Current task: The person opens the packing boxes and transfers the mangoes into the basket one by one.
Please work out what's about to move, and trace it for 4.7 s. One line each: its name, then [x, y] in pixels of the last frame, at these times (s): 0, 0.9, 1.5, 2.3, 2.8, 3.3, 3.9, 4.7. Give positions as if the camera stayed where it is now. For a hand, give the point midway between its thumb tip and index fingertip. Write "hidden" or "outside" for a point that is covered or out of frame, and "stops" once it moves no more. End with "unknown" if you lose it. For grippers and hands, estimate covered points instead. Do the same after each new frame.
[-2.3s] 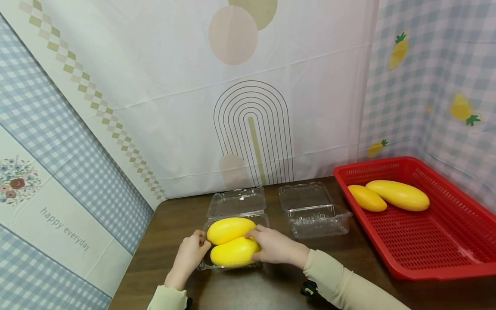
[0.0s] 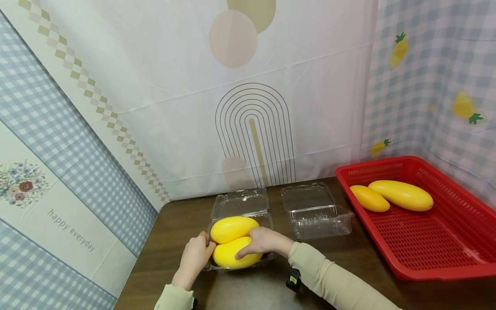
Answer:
yellow mango: [238, 253] [239, 252] [240, 248] [241, 244] [247, 235] [268, 219] [309, 201] [370, 196]
right hand: [244, 253] [244, 249] [242, 246] [246, 243] [253, 235] [275, 220] [316, 201] [377, 195]

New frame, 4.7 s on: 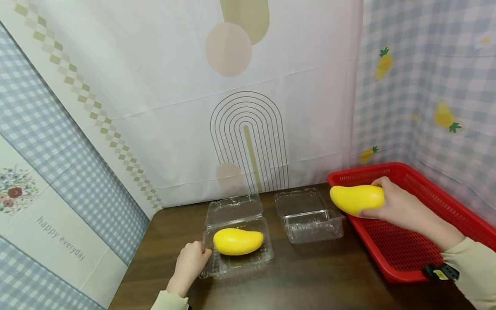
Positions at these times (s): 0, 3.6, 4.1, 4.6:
yellow mango: [360, 200] hidden [386, 260] [386, 260]

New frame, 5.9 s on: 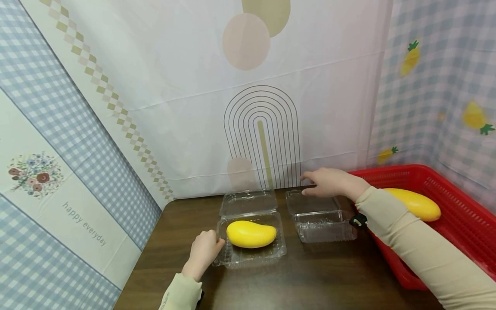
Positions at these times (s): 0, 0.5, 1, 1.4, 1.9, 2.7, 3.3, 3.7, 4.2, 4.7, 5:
yellow mango: [251, 234] [251, 234] [251, 234] [251, 234] [254, 229] [255, 235] [255, 239] [253, 235] [252, 223] [252, 211] [258, 207]
right hand: [302, 187] [282, 195] [259, 212] [247, 217] [241, 222] [246, 234] [247, 238] [247, 238] [247, 225] [247, 213] [253, 210]

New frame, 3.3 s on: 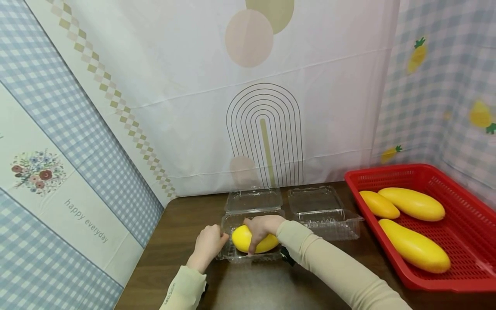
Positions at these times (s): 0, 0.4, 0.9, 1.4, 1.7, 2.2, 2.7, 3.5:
yellow mango: [256, 239] [253, 236] [253, 224] [253, 212] [260, 207] [284, 193] [313, 180] [395, 171]
right hand: [247, 239] [248, 239] [248, 226] [247, 214] [254, 211] [277, 198] [305, 183] [381, 172]

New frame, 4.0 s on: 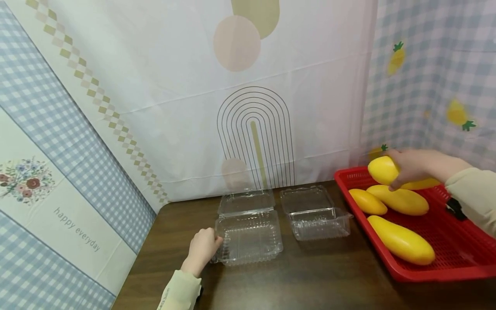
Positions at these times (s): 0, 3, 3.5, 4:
yellow mango: [403, 173] hidden hidden [421, 227]

